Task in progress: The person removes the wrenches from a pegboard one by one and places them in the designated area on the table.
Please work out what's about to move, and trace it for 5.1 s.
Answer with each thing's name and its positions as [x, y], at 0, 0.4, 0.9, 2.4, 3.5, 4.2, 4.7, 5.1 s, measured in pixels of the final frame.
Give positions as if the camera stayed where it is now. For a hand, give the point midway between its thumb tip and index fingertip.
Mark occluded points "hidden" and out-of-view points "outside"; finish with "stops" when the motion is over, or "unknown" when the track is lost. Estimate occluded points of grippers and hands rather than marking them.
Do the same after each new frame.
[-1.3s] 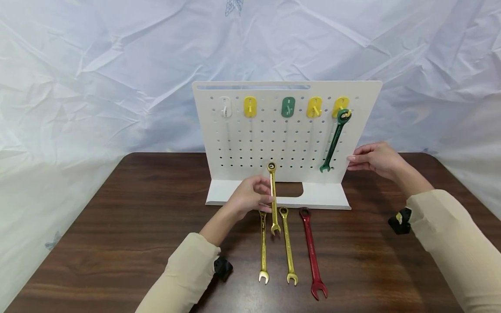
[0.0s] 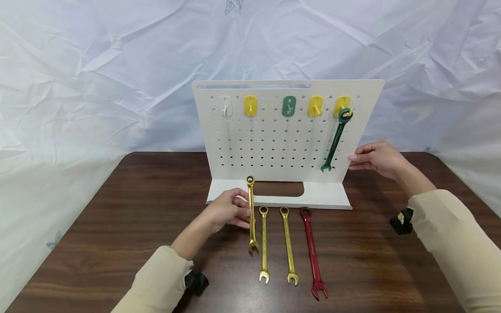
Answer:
gold ratchet wrench: [252, 215] [245, 221] [243, 229] [241, 243] stops
left hand: [252, 209] [246, 215] [243, 222] [241, 234] [241, 223] [247, 210] [250, 203] [251, 194]

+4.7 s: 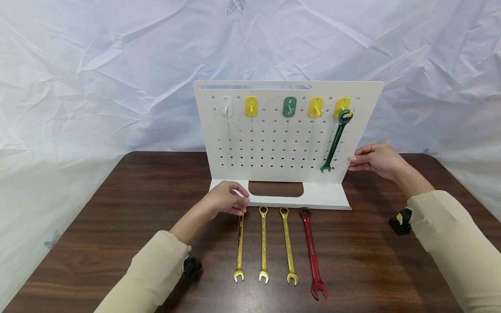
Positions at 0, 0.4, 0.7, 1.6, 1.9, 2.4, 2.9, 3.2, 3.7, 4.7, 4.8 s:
left hand: [250, 202] [251, 194] [254, 186] [269, 175] [274, 172] [291, 168] [309, 164] [315, 161] [325, 154] [334, 150] [335, 150]

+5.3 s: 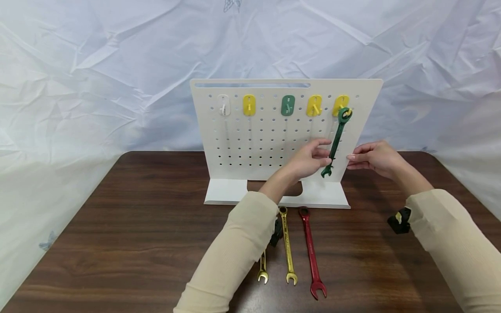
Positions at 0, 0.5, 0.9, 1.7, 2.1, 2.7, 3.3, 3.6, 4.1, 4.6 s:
green ratchet wrench: [336, 143] [338, 147] [341, 151] [348, 151] [348, 155] [315, 177] [282, 187] [266, 190] [243, 199] [230, 210]
left hand: [335, 151] [339, 152] [345, 156] [354, 152] [353, 157] [319, 178] [285, 187] [268, 191] [244, 198] [229, 207]

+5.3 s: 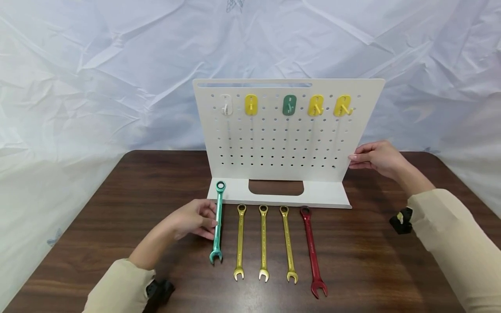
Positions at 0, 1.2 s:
green ratchet wrench: [218, 222] [211, 243]
left hand: [218, 222] [209, 239]

